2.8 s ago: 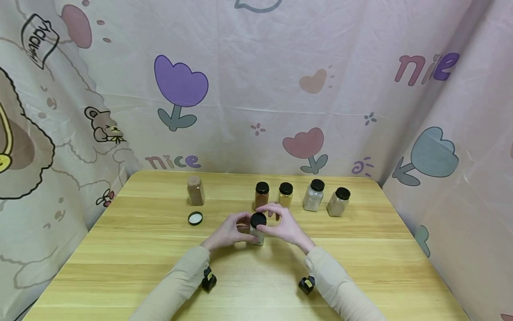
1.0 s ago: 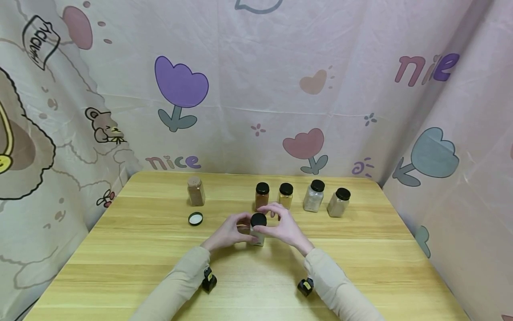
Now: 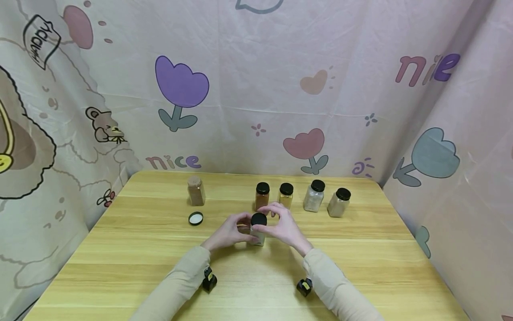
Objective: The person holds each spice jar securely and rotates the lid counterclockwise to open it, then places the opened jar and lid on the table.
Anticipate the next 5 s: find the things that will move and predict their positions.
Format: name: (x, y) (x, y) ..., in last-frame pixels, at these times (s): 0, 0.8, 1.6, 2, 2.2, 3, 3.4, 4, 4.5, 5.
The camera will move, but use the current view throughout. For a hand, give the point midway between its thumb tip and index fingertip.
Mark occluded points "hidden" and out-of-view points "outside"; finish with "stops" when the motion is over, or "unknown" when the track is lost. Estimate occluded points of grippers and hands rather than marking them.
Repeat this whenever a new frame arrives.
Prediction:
glass jar of gray spice: (258, 234) (258, 234) (258, 234) (258, 234) (258, 234) (256, 233) (253, 230) (239, 219) (231, 206) (228, 196)
black lid with white liner: (259, 219) (259, 220) (259, 220) (259, 220) (259, 221) (262, 214) (265, 215) (259, 220) (252, 225) (242, 225)
left hand: (253, 233) (254, 233) (253, 233) (253, 233) (252, 233) (252, 233) (248, 232) (234, 219) (224, 204) (221, 194)
right hand: (250, 222) (249, 223) (247, 223) (247, 224) (246, 224) (253, 216) (256, 214) (255, 219) (246, 224) (235, 226)

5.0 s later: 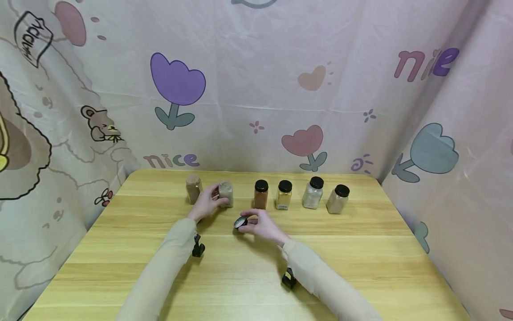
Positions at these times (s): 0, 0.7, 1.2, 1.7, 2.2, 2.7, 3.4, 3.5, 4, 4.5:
black lid with white liner: (240, 223) (231, 220) (224, 217) (222, 215) stops
left hand: (220, 192) (216, 188) (205, 190) (199, 193) (203, 192) (229, 197) (249, 192) (250, 191) (253, 191) (255, 195)
right hand: (234, 224) (223, 222) (219, 217) (219, 214) (234, 216) (258, 211) (268, 208) stops

